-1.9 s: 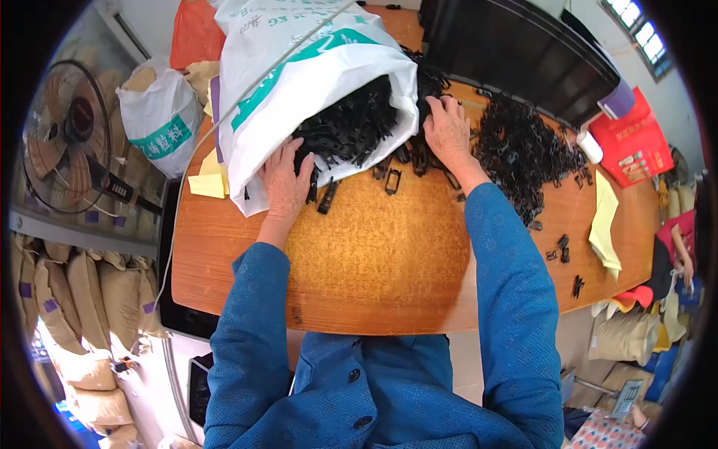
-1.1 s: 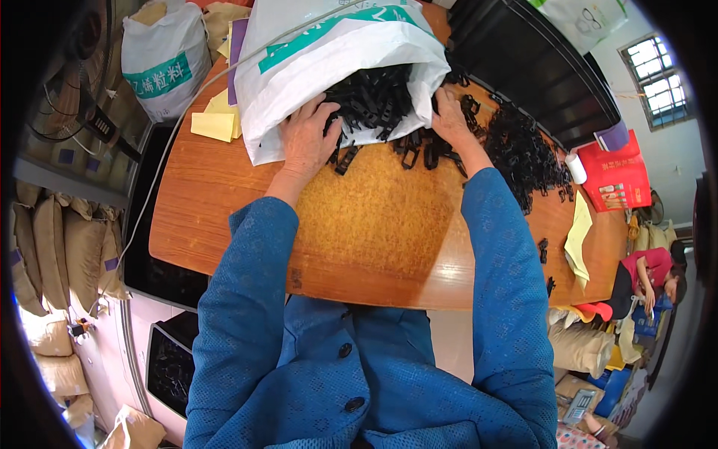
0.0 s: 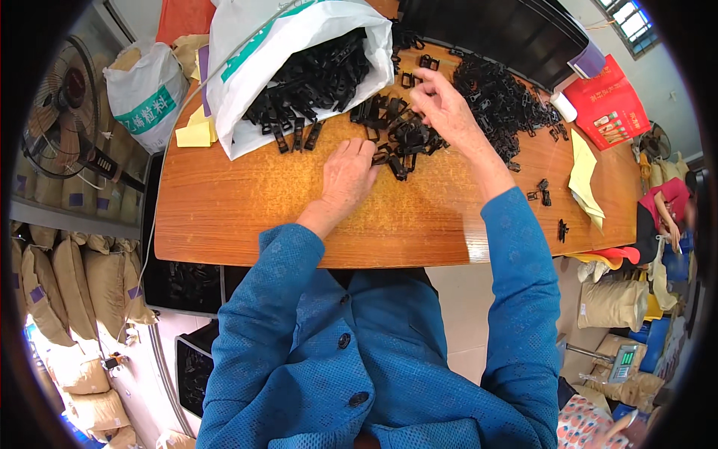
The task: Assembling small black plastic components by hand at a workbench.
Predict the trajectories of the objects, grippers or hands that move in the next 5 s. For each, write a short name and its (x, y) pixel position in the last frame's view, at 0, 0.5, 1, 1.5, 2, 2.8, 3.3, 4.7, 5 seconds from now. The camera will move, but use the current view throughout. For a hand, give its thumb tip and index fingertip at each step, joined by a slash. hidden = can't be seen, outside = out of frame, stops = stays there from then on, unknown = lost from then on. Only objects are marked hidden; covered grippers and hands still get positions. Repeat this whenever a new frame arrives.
black plastic buckle frame: hidden (366, 152) (370, 154) (365, 174) stops
left hand: (374, 166)/(372, 151) (369, 160)/(363, 147) (372, 161)/(365, 145) (360, 128)/(353, 120) (386, 128)/(387, 124) (394, 272)/(400, 250) (395, 235)/(398, 223) (393, 224)/(393, 217) (393, 222)/(392, 215)
right hand: (411, 96)/(415, 75) (417, 152)/(405, 143) (432, 115)/(428, 98) (430, 184)/(439, 165) (464, 149)/(465, 137) (505, 130)/(507, 125) (473, 135)/(472, 119) (481, 114)/(484, 108) (519, 88)/(523, 79)

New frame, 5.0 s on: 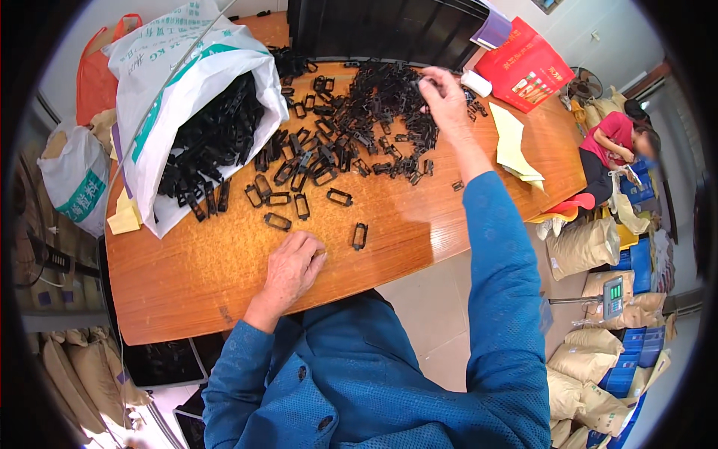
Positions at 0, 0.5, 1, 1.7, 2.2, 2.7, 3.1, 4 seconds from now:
black plastic buckle frame: (305, 266) (305, 266) (305, 266) (305, 266) (305, 266) (305, 266) (299, 259) (265, 243)
small black plastic insert: hidden hidden (317, 210) (317, 210) (318, 202) (330, 208) (325, 245) (270, 242)
left hand: (321, 256)/(318, 250) (321, 256)/(319, 250) (322, 255)/(319, 249) (284, 227)/(283, 221) (321, 212)/(308, 206) (314, 244)/(296, 226) (311, 266)/(302, 255) (278, 250)/(265, 245)
right hand: (420, 83)/(422, 73) (429, 73)/(430, 64) (410, 120)/(404, 115) (368, 210)/(360, 206) (345, 207)/(348, 201) (334, 199)/(326, 196) (324, 240)/(321, 235) (273, 247)/(266, 239)

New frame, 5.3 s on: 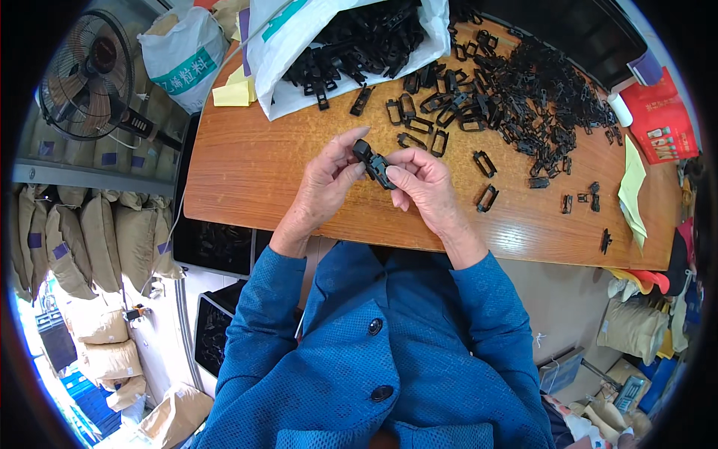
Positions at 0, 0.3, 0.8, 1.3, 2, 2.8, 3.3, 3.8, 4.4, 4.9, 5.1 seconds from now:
black plastic buckle frame: (380, 172) (381, 176) (386, 185) (395, 187) (345, 165) stops
black plastic buckle frame: (485, 164) (485, 164) (485, 164) (485, 164) (480, 163) (443, 182) (408, 164) (413, 161) (395, 182) (401, 179) (423, 179)
small black plastic insert: (567, 203) (567, 203) (567, 203) (567, 203) (559, 198) (448, 183) hidden hidden hidden hidden hidden
black plastic buckle lever: (362, 150) (371, 167) hidden hidden hidden hidden hidden hidden hidden hidden hidden
black plastic buckle lever: (361, 100) (361, 100) (361, 100) (361, 100) (361, 100) (361, 100) (364, 100) (387, 134) (384, 181) hidden hidden
left hand: (362, 168)/(366, 128) (370, 184)/(376, 149) (394, 193)/(391, 171) (412, 194)/(410, 166) (464, 166)/(475, 152) (447, 199)/(446, 179) (380, 118)/(367, 100) (376, 129)/(390, 130) (386, 164)/(394, 170) (412, 184)/(411, 154) (438, 181)/(437, 151)
right hand: (389, 170)/(385, 164) (391, 178)/(389, 174) (403, 188)/(401, 173) (421, 191)/(426, 182) (560, 202)/(563, 202) (460, 194)/(457, 186) (418, 173)/(418, 159) (424, 166)/(422, 153) (406, 187)/(405, 177) (425, 186)/(421, 175) (446, 182)/(444, 169)

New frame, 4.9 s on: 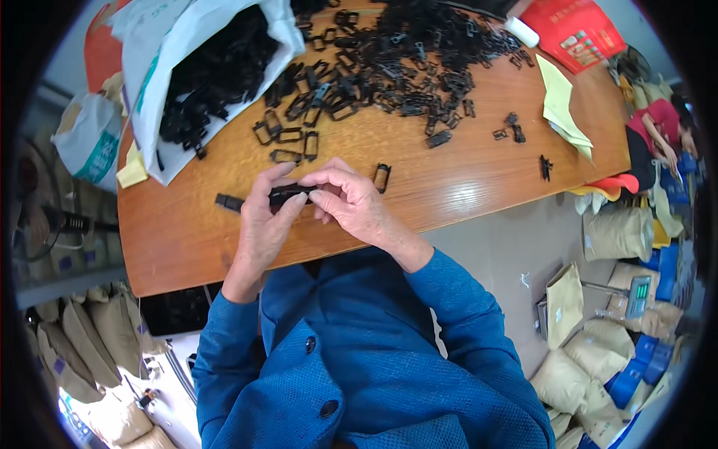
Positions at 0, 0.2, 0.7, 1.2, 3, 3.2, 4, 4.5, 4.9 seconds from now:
black plastic buckle frame: (289, 195) (310, 187) (232, 189) (190, 208) stops
black plastic buckle frame: (381, 177) (381, 177) (381, 177) (381, 177) (316, 167) (304, 167) (285, 178) (283, 193) (288, 196)
small black plastic insert: (499, 134) (499, 134) (497, 137) (494, 140) (326, 167) (315, 166) hidden hidden hidden
black plastic buckle lever: (197, 147) (197, 147) (197, 147) (197, 147) (197, 147) (197, 147) (241, 163) (261, 184) hidden
left hand: (302, 195)/(292, 167) (321, 184)/(313, 154) (247, 184)/(245, 179) (372, 180)/(396, 171) (321, 177)/(315, 153) (309, 172)/(304, 152) (242, 174)/(238, 155) (267, 200)/(266, 165) (294, 208)/(290, 172)
right hand: (312, 193)/(305, 185) (332, 181)/(328, 169) (485, 141)/(486, 129) (501, 146)/(500, 142) (329, 183)/(322, 166) (320, 181)/(314, 164) (295, 174)/(290, 165) (292, 189)/(288, 184) (305, 197)/(301, 190)

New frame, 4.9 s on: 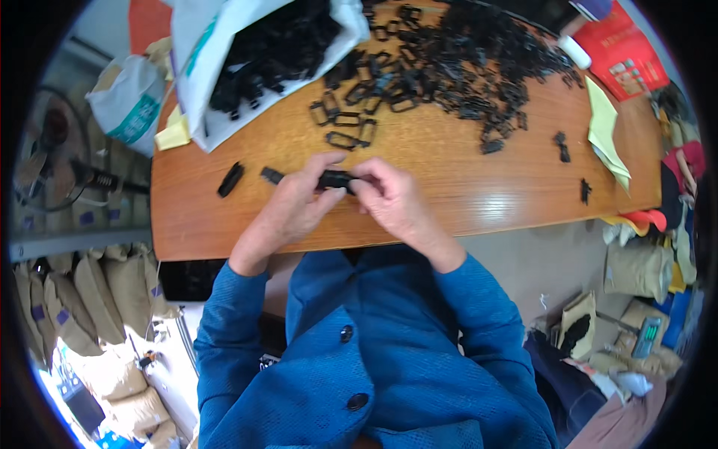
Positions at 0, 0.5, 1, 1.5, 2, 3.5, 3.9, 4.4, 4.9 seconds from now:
black plastic buckle frame: (337, 180) (361, 172) (249, 181) stops
black plastic buckle frame: (341, 140) (341, 140) (341, 140) (341, 140) (341, 140) (369, 191) (367, 197) (331, 173) (342, 154)
small black plastic insert: (491, 146) (491, 146) (489, 148) (457, 137) (410, 158) (372, 190) hidden hidden hidden
black plastic buckle lever: hidden hidden hidden hidden hidden hidden hidden (230, 111) (245, 93)
left hand: (342, 193)/(342, 156) (378, 180)/(371, 143) (260, 186)/(260, 173) (385, 174)/(383, 148) (395, 165)/(389, 160) (360, 173)/(379, 179) (362, 174)/(378, 191) (304, 140)/(303, 147) (247, 110)/(258, 98)
right hand: (354, 183)/(350, 176) (381, 173)/(380, 165) (489, 161)/(492, 145) (466, 135)/(464, 115) (422, 162)/(424, 152) (390, 196)/(388, 190) (385, 199)/(383, 193) (347, 178)/(342, 166) (354, 157)/(349, 147)

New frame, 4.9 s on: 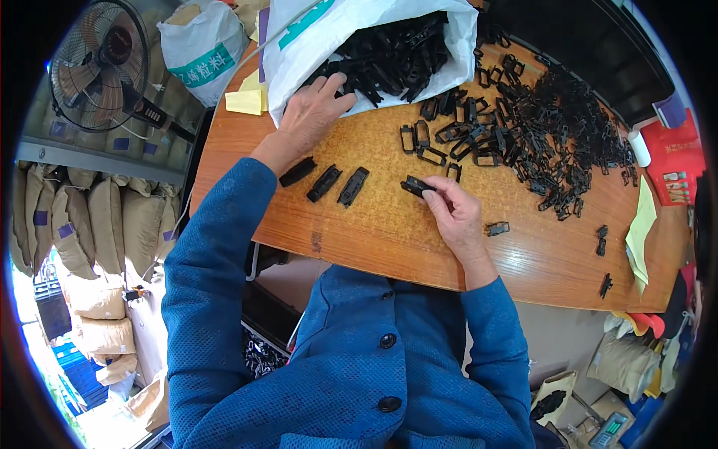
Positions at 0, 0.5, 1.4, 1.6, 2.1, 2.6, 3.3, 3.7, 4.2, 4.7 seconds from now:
black plastic buckle frame: (417, 187) (409, 196) (408, 212) (403, 220) (415, 221) (404, 252) stops
black plastic buckle frame: (453, 173) (453, 173) (453, 173) (453, 173) (453, 173) (453, 173) (471, 176) (476, 209) (485, 212) (469, 195)
small black plastic insert: (497, 228) (497, 228) (497, 228) (497, 228) (497, 228) (498, 227) (487, 242) (486, 217) (486, 212) (468, 196)
black plastic buckle lever: (340, 90) (385, 176) (399, 209) hidden hidden hidden hidden hidden hidden hidden
left hand: (333, 105)/(349, 99) (384, 185)/(387, 165) (394, 219)/(411, 195) (409, 228)/(418, 196) (428, 230)/(427, 190) (443, 190)/(429, 171) (458, 182)/(455, 169) (466, 199)/(468, 192) (477, 225)/(482, 205) (465, 207)/(468, 189)
right hand: (427, 193)/(425, 182) (426, 196)/(423, 187) (424, 211)/(421, 206) (420, 225)/(416, 217) (432, 225)/(433, 217) (496, 226)/(504, 209) (491, 247)/(493, 236) (489, 228)/(491, 219) (492, 222)/(495, 217) (476, 209)/(476, 198)

